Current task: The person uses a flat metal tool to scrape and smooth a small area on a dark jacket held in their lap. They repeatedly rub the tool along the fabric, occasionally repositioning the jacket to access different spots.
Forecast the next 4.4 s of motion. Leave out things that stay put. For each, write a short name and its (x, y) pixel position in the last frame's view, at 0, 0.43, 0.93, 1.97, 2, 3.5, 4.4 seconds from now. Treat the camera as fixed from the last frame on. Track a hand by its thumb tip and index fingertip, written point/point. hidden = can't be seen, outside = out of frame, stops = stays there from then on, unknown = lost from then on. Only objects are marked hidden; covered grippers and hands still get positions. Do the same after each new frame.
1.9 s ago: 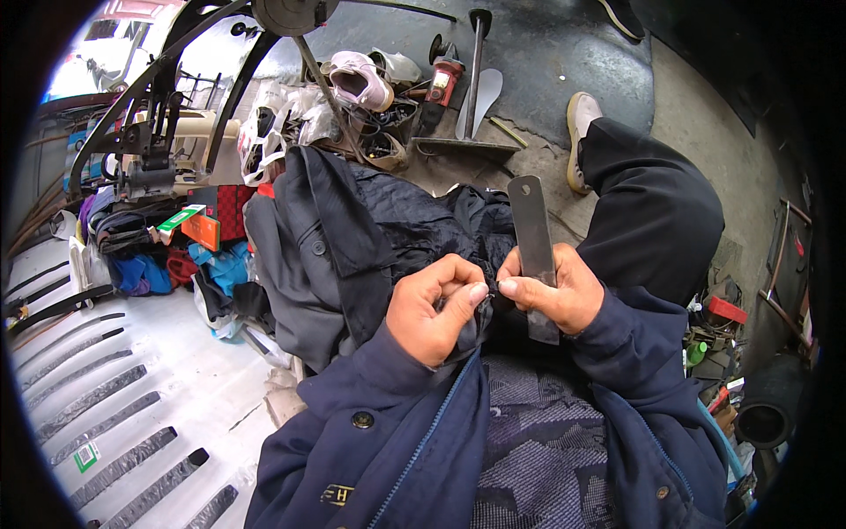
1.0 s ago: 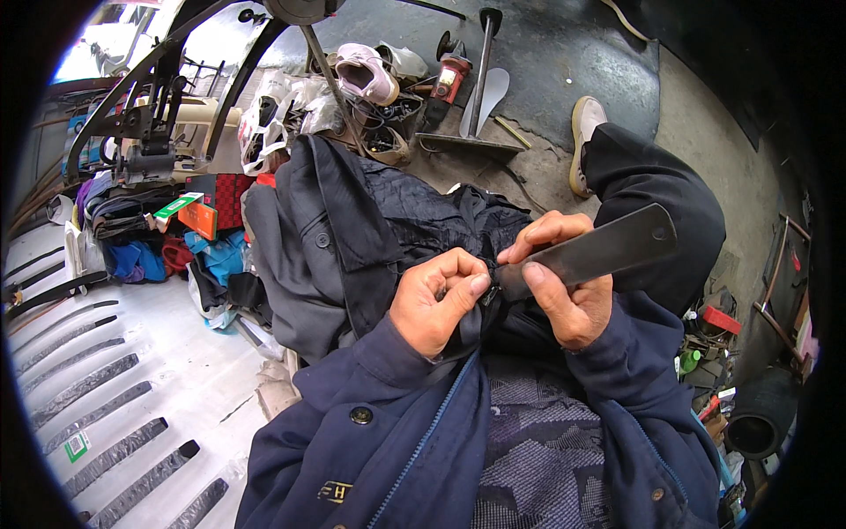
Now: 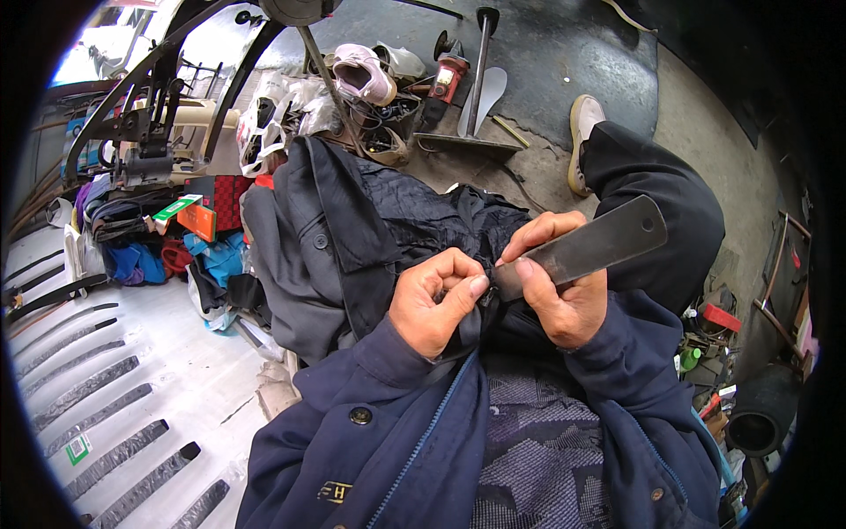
flat metal blade tool: (582, 249) (585, 230) (535, 253) (538, 252) (538, 252) (578, 234) (601, 217)
right hand: (528, 265)/(533, 242) (545, 240)/(536, 225) (499, 292)/(505, 286) (503, 284)/(507, 283) (503, 283)/(506, 282) (531, 244)/(524, 219) (578, 211)/(557, 199)

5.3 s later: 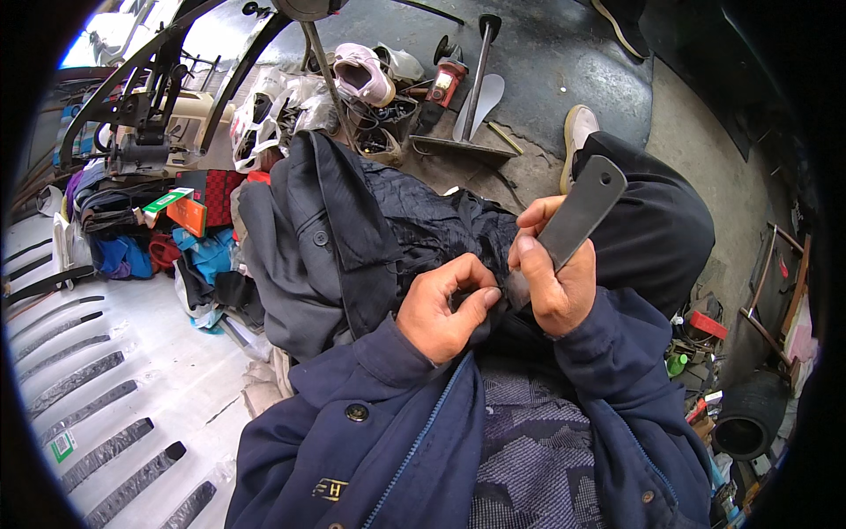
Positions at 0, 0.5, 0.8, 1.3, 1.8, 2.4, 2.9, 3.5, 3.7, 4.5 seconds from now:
flat metal blade tool: (568, 230) (584, 208) (538, 263) (565, 210) (551, 216) (575, 162) (442, 122) (470, 128) (474, 131) (463, 131)
dark gray garment: (381, 250) (379, 249) (377, 252) (391, 257) (378, 287) (376, 257) (368, 242) (350, 244) (358, 244) (357, 233)
left hand: (495, 297)/(491, 298) (496, 296)/(494, 283) (465, 290)/(462, 240) (435, 357)/(409, 321) (288, 300)/(288, 289) (379, 113)/(377, 106) (398, 113)/(394, 99) (443, 210)/(429, 217) (435, 202)/(432, 215) (423, 191)/(429, 202)
right hand: (528, 241)/(521, 223) (552, 223)/(537, 213) (515, 299)/(501, 258) (531, 245)/(529, 247) (522, 260)/(525, 255) (545, 200)/(542, 173) (422, 180)/(434, 182) (445, 179)/(451, 185) (452, 185)/(459, 191) (439, 176)/(446, 188)

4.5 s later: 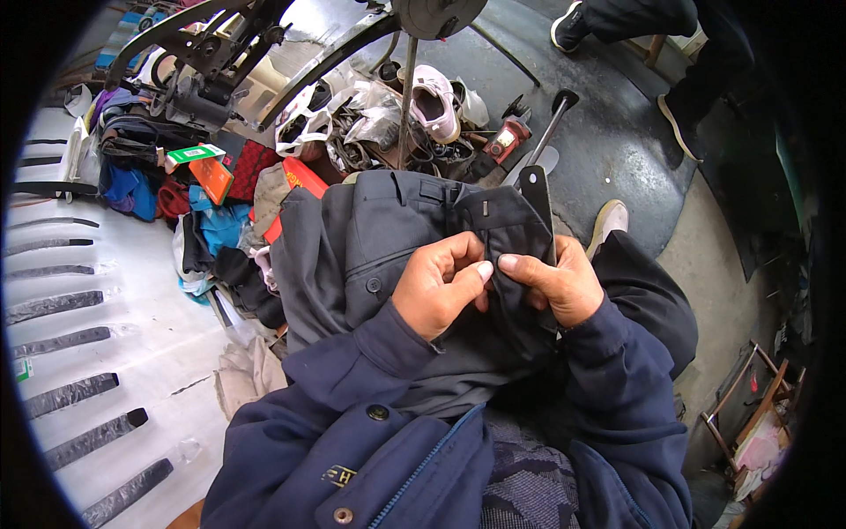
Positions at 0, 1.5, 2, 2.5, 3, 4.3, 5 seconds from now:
flat metal blade tool: (542, 225) (581, 222) (579, 220) (575, 219) (576, 219) (567, 219) (577, 219)
right hand: (508, 259)/(507, 269) (538, 219)/(530, 213) (540, 217)/(533, 207) (527, 233)/(523, 227) (526, 238)/(523, 232) (523, 244)/(516, 231) (537, 229)/(527, 221)

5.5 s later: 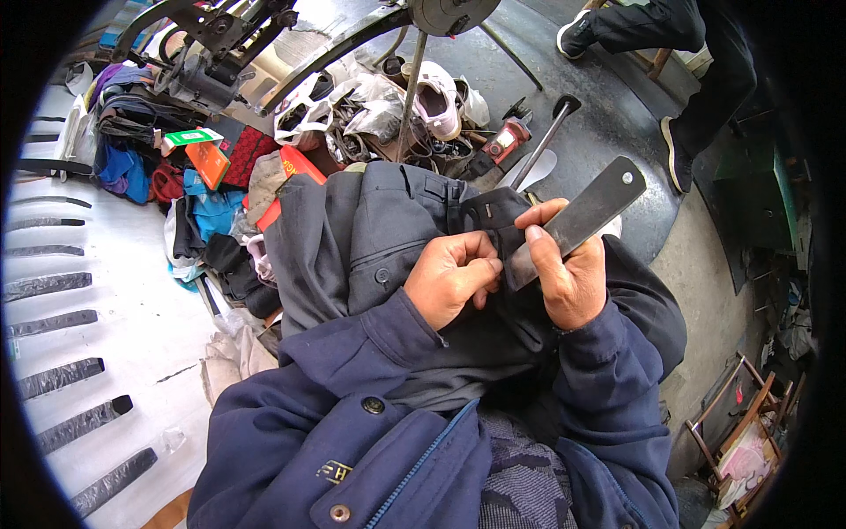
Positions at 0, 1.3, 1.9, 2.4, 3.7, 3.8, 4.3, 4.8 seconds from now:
dark gray garment: (406, 278) (408, 277) (408, 277) (403, 276) (428, 281) stops
left hand: (498, 263)/(494, 275) (502, 265)/(498, 277) (503, 268)/(498, 280) (522, 273)/(518, 277) (515, 267)/(509, 277) stops
right hand: (536, 232)/(524, 224) (562, 215)/(543, 222) (545, 224)/(540, 215) (557, 223)/(545, 210) (563, 219)/(557, 202) (561, 221)/(556, 204) (558, 225)/(552, 209) (552, 223)/(548, 207)

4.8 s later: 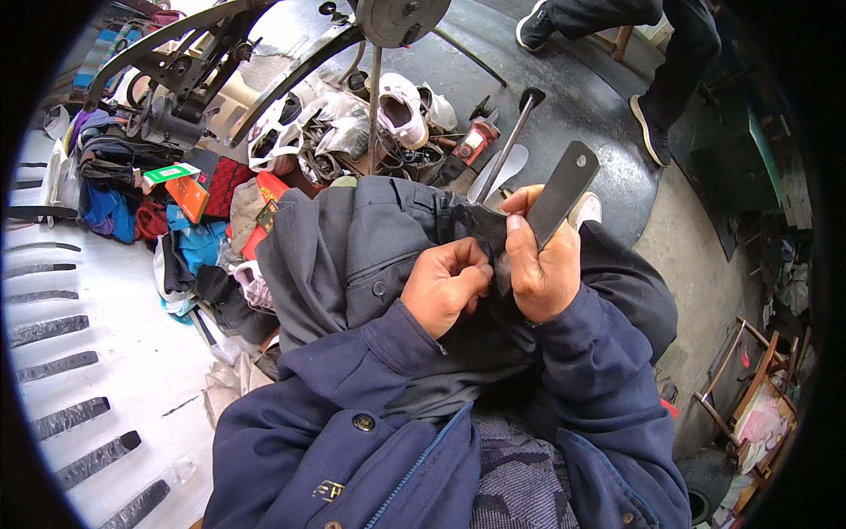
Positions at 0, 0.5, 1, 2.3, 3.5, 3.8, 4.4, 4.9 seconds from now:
flat metal blade tool: (547, 214) (548, 213) (550, 214) (566, 215) (570, 270) (563, 274) (558, 278) (554, 282)
right hand: (517, 218)/(511, 203) (521, 217)/(514, 202) (526, 211)/(518, 196) (553, 201)/(525, 212) (540, 259)/(533, 247) (530, 265)/(524, 253) (525, 268)/(519, 254) (523, 269)/(514, 256)

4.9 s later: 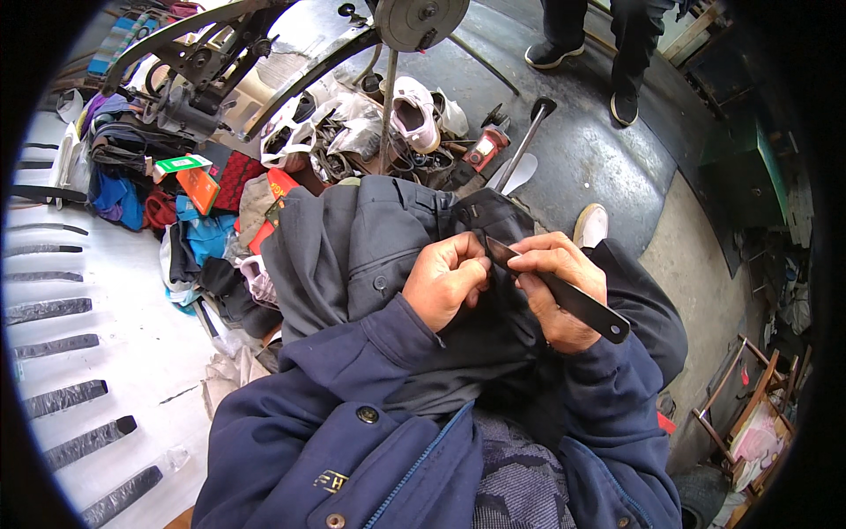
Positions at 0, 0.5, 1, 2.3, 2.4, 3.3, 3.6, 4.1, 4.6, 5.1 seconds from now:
flat metal blade tool: (556, 288) (551, 289) (554, 285) (549, 281) (551, 280) (576, 269) (578, 264) (577, 258) (574, 253) (574, 244)

